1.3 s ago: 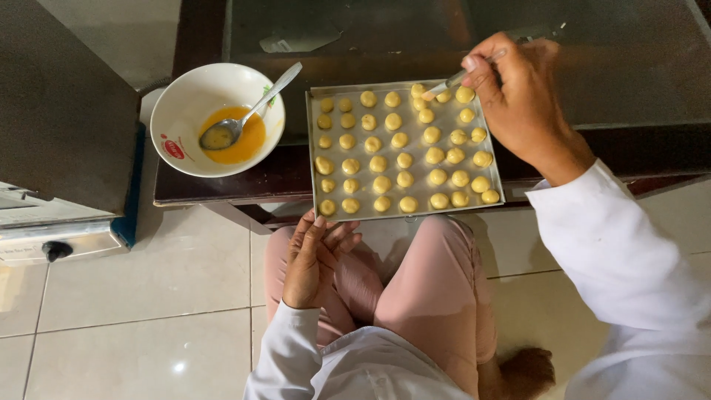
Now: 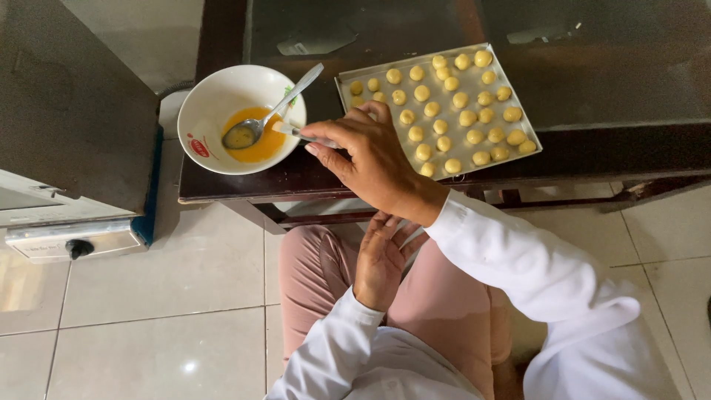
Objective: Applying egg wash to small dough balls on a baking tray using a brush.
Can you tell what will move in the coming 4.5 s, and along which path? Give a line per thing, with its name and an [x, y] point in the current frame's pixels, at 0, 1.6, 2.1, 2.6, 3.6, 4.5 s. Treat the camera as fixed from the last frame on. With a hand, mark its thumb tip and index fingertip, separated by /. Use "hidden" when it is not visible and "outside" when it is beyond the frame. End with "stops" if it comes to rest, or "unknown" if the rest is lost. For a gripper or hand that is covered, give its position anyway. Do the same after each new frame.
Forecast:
small clear-handled brush: [311, 138] [287, 123] stops
purple banknote: hidden hidden hidden hidden [470, 305] [433, 292]
left hand: [391, 222]/[394, 211] outside outside/[487, 397] [459, 383]/[471, 376] [449, 272]/[455, 276] [431, 279]/[425, 285]

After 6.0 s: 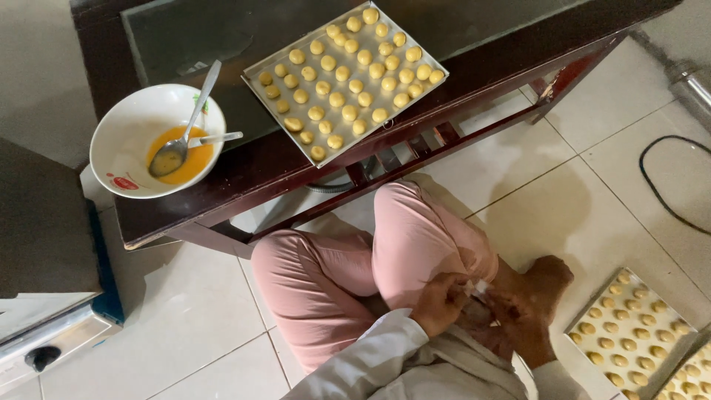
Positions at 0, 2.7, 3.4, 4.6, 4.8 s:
small clear-handled brush: [211, 139] [211, 139] [193, 120] [244, 40] [284, 17]
metal baking tray of dough balls: [344, 83] [344, 83] [344, 83] [334, 72] [330, 75]
left hand: [462, 295]/[466, 279] [423, 294]/[421, 285] [323, 260]/[314, 253] [323, 158]/[340, 157] [315, 158]/[333, 160]
right hand: [499, 313]/[496, 295] [494, 271]/[491, 273] [202, 116]/[180, 110] [253, 6]/[250, 21] outside

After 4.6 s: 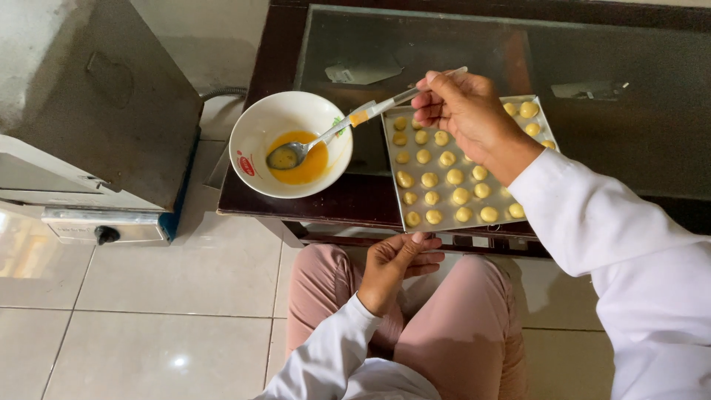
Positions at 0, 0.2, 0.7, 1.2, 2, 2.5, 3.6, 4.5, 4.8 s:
small clear-handled brush: [404, 97] [450, 94] [487, 154] [474, 158] [470, 140] [476, 135] [456, 166] [455, 155] [463, 173]
metal baking tray of dough balls: [472, 166] [467, 167] [453, 176] stops
left hand: [417, 237]/[432, 239] [408, 230]/[423, 237] [368, 239]/[388, 252] [340, 316]/[303, 299] [343, 281]/[306, 266] stops
right hand: [433, 79]/[422, 89] [489, 79]/[475, 89] [524, 157]/[514, 146] [504, 158]/[497, 147] [486, 139]/[485, 132] [501, 125]/[498, 121] [476, 160]/[468, 157] [474, 157]/[469, 153] [479, 170]/[476, 168]

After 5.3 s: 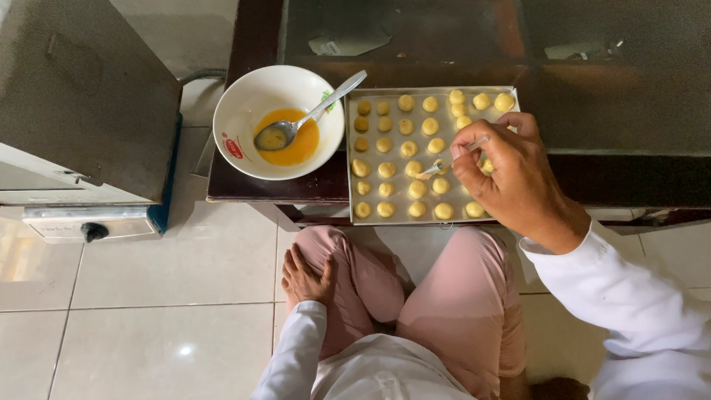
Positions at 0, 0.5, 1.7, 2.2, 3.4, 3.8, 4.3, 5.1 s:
small clear-handled brush: [453, 159] [450, 140] [304, 122] [384, 98] [461, 177] [486, 172] [480, 174] [489, 171]
right hand: [458, 150]/[459, 150] [453, 133]/[460, 133] [311, 111]/[317, 110] [405, 72]/[406, 80] [463, 184]/[466, 176] [490, 176]/[491, 171] [482, 174]/[486, 171] [491, 169]/[494, 164]

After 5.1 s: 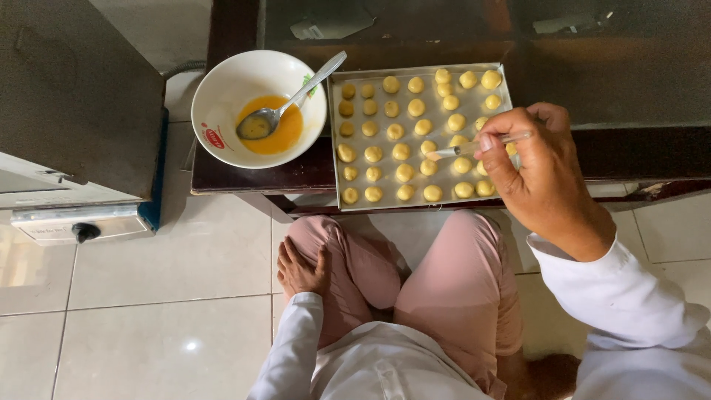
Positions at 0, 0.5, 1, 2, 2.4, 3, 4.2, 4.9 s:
small clear-handled brush: [478, 146] [475, 157] [485, 175] [517, 176] [519, 185] [525, 173] [513, 165] [518, 167]
right hand: [481, 144]/[482, 138] [474, 161]/[476, 154] [487, 175]/[487, 168] [528, 177]/[533, 165] [528, 188]/[524, 180] [527, 170]/[528, 165] [515, 164]/[518, 155] [523, 160]/[526, 160]

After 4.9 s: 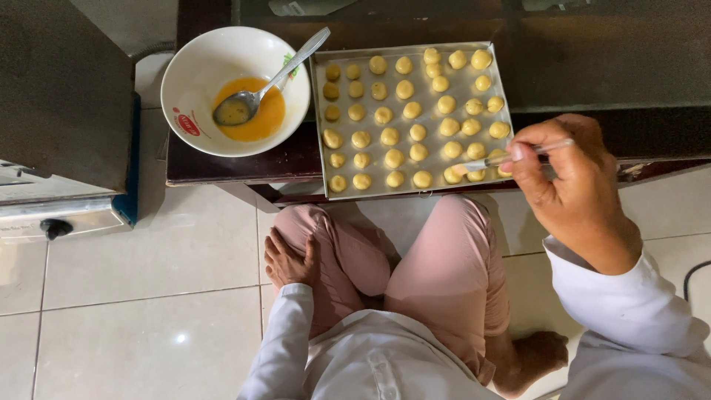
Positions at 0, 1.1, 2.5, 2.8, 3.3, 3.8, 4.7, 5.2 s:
small clear-handled brush: [511, 157] [283, 92] [494, 137] [505, 135] [504, 109] [508, 109] [510, 85] [492, 83]
left hand: [312, 239]/[271, 231] [313, 240]/[272, 230] [458, 363]/[466, 355] [453, 356]/[457, 347] [406, 286]/[411, 268] [324, 263]/[281, 238] [320, 255]/[283, 236] [320, 255]/[283, 236]
right hand: [517, 149]/[520, 150] [276, 87]/[282, 85] [502, 138]/[503, 131] [510, 136]/[511, 131] [512, 109]/[510, 108] [512, 107]/[508, 107] [517, 77]/[515, 83] [500, 83]/[495, 82]

